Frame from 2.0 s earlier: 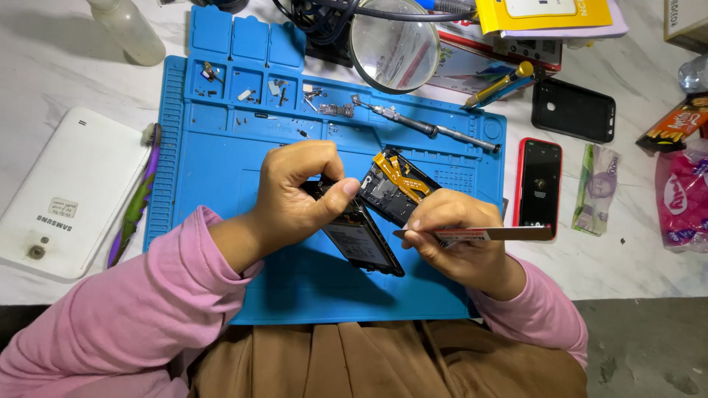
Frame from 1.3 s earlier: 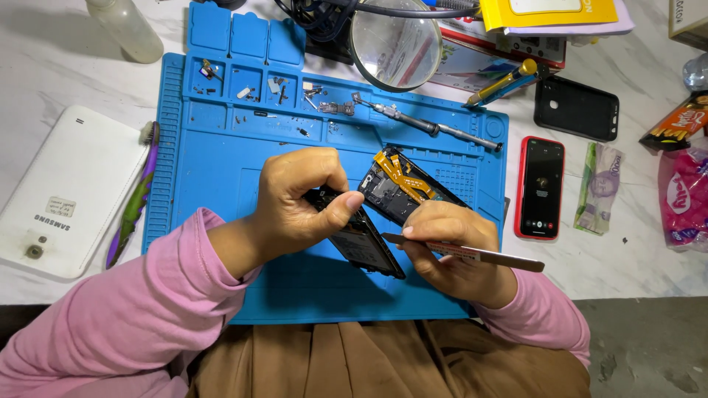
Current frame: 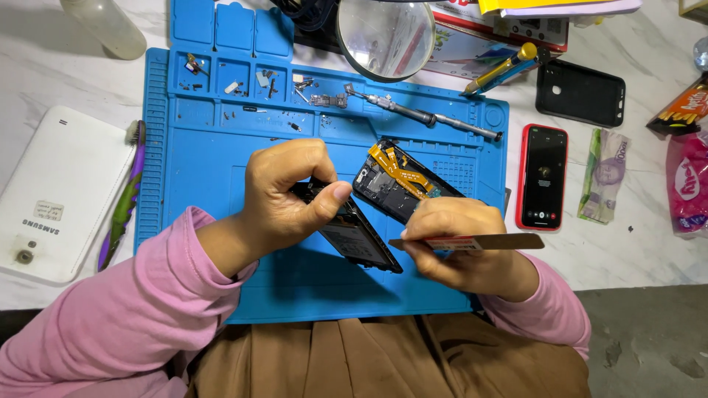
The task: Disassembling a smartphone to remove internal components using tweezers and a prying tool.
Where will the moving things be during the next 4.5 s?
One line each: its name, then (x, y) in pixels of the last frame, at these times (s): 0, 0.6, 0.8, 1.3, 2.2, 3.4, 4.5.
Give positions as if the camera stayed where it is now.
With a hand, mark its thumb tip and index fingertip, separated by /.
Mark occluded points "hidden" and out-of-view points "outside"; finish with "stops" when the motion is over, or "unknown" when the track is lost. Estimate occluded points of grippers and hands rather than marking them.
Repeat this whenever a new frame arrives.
black smartphone screen assembly: (352, 229) (347, 215) (347, 212) (347, 214) (351, 252) (350, 244) (344, 235)
flat metal prying tool: (469, 242) (448, 228) (455, 216) (454, 210) (462, 280) (430, 318) (463, 235)
left hand: (351, 178)/(324, 195) (346, 150)/(327, 174) (346, 138)/(326, 165) (346, 139)/(326, 167) (359, 241)/(333, 234) (362, 229)/(341, 220) (335, 197)/(361, 156)
right hand: (401, 243)/(401, 247) (400, 227)/(399, 234) (398, 215)/(396, 218) (399, 214)/(402, 213) (394, 266)/(405, 267) (392, 264)/(399, 271) (398, 220)/(407, 218)

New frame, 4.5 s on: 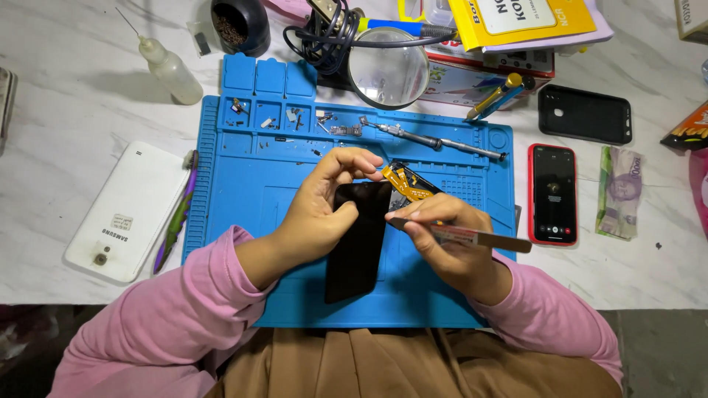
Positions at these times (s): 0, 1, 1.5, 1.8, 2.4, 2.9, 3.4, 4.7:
black smartphone screen assembly: (357, 240) (370, 227) (372, 229) (373, 229) (374, 226) (369, 227) (378, 231) (383, 246)
flat metal prying tool: (460, 235) (488, 225) (488, 229) (488, 231) (475, 256) (458, 248) (484, 264) (463, 320)
left hand: (350, 208)/(369, 171) (378, 204)/(365, 196) (380, 214)/(367, 204) (383, 215)/(370, 205) (387, 220)/(372, 219) (375, 209)/(357, 207) (391, 227)/(375, 226) (400, 248)/(387, 242)
right hand: (403, 225)/(410, 223) (434, 209)/(443, 206) (430, 214)/(441, 210) (431, 215)/(444, 210) (423, 221)/(431, 224) (409, 212)/(418, 217) (430, 221)/(436, 226) (418, 269)/(425, 263)

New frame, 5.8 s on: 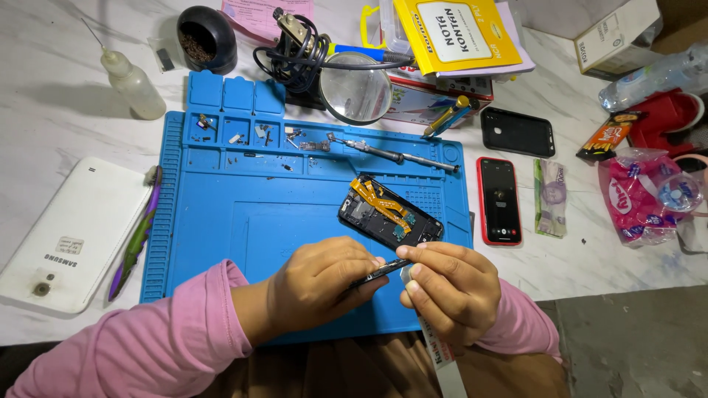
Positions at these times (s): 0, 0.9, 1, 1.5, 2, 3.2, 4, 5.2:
black smartphone screen assembly: (374, 274) (344, 235) (349, 242) (358, 243) (357, 250) (388, 216) (392, 244) (393, 269)
flat metal prying tool: (436, 345) (426, 225) (414, 226) (416, 218) (411, 223) (446, 196) (529, 235) (550, 264)
left hand: (384, 281)/(378, 270) (355, 206)/(345, 200) (361, 218)/(352, 207) outside outside (356, 186)/(422, 219) (357, 215)/(425, 250) (370, 235)/(418, 302)
right hand: (403, 294)/(412, 289) (377, 234)/(371, 234) (367, 235)/(366, 238) (378, 233)/(372, 229) (373, 242)/(367, 237) (409, 191)/(402, 186) (487, 213)/(495, 209) (493, 245)/(495, 240)

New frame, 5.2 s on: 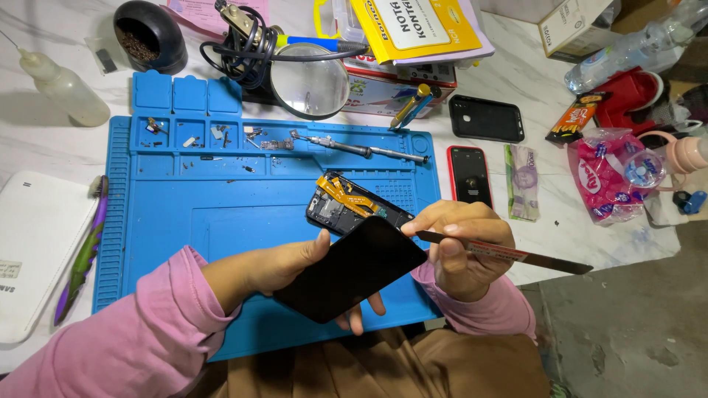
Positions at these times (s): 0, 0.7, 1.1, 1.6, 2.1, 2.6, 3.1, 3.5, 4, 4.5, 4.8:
black smartphone screen assembly: (352, 269) (357, 273) (352, 256) (349, 246) (348, 247) (348, 248) (347, 252) (345, 247) (350, 238) (343, 211) (327, 218)
flat metal prying tool: (503, 253) (505, 265) (479, 241) (471, 207) (465, 213) (458, 220) (427, 212) (419, 222) (425, 231) (457, 187) (449, 211)
left hand: (323, 236)/(382, 301) (339, 245)/(378, 311) (338, 230)/(382, 287) (337, 215)/(390, 243) (338, 216)/(389, 243) (347, 221)/(368, 283) (350, 272)/(359, 278) (344, 267)/(358, 273) (341, 263)/(355, 269) (344, 220)/(351, 214) (355, 214)/(349, 194)
right hand: (448, 237)/(449, 232) (446, 257)/(448, 253) (428, 225)/(426, 220) (425, 200)/(418, 196) (414, 204)/(413, 200) (405, 203)/(404, 200) (396, 201)/(393, 201) (386, 202)/(383, 201) (386, 206)/(384, 205) (416, 176)/(412, 174) (402, 203)/(399, 199)

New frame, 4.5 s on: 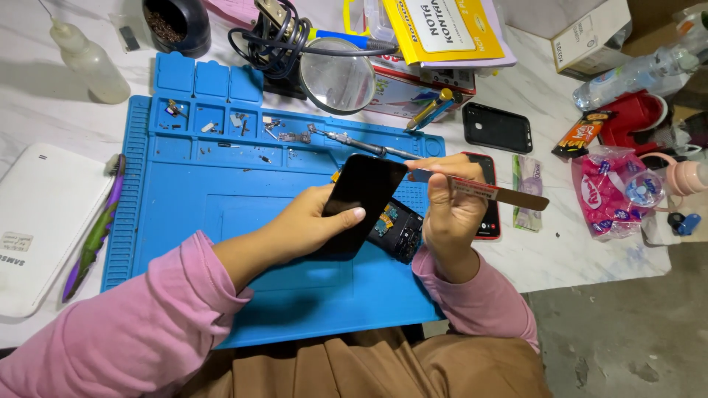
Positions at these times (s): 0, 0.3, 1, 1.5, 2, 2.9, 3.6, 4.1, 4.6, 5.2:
black smartphone screen assembly: (357, 206) (344, 210) (345, 223) (345, 223) (345, 224) (342, 220) (333, 210) stops
flat metal prying tool: (479, 189) (470, 211) (446, 223) (446, 231) (443, 238) (429, 248) (429, 225) (434, 241) (431, 239) (412, 243)
left hand: (358, 215)/(364, 210) (373, 209)/(367, 188) (372, 211)/(366, 191) (370, 212)/(365, 194) (370, 213)/(364, 195) (367, 211)/(360, 195) (353, 192)/(347, 181) (361, 194)/(353, 182) (359, 193)/(351, 184) (350, 192)/(339, 195)
right hand: (440, 175)/(434, 173) (425, 200)/(420, 197) (394, 208)/(413, 207) (395, 212)/(414, 214) (394, 213)/(410, 220) (379, 215)/(391, 227) (399, 203)/(412, 208) (384, 217)/(397, 220) (379, 213)/(391, 217) (371, 211)/(377, 220)

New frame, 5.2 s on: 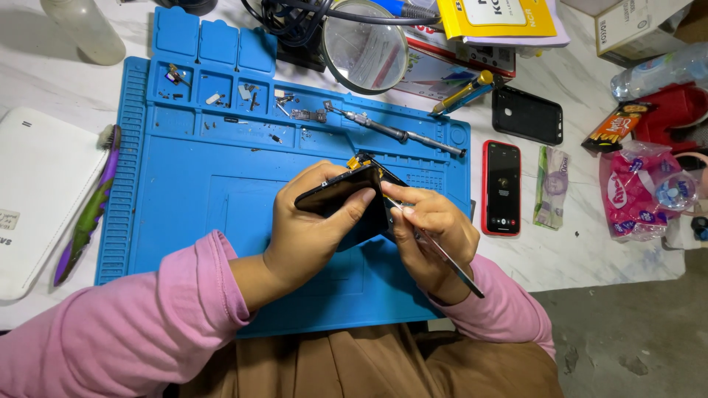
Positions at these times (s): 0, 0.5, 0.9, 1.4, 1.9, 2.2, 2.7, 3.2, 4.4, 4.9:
black smartphone screen assembly: (351, 207) (354, 216) (355, 219) (346, 193) (339, 187) (338, 185) (334, 184) stops
flat metal prying tool: (437, 248) (446, 258) (449, 263) (487, 233) (450, 220) (443, 219) (433, 219) (420, 229) (429, 219) (436, 186)
left hand: (372, 187)/(360, 190) (383, 203)/(375, 206) (383, 209)/(378, 211) (370, 162)/(358, 154) (349, 143)/(340, 144) (349, 138)/(341, 142) (347, 134)/(337, 141) (343, 138)/(333, 153) (346, 156)/(340, 170) (345, 150)/(336, 159)
right hand: (393, 208)/(399, 219) (400, 216)/(407, 227) (403, 221)/(409, 231) (435, 210)/(445, 209) (392, 200)/(406, 203) (386, 199)/(400, 203) (381, 196)/(391, 204) (373, 192)/(383, 205) (372, 193)/(379, 203) (379, 198)/(389, 195)

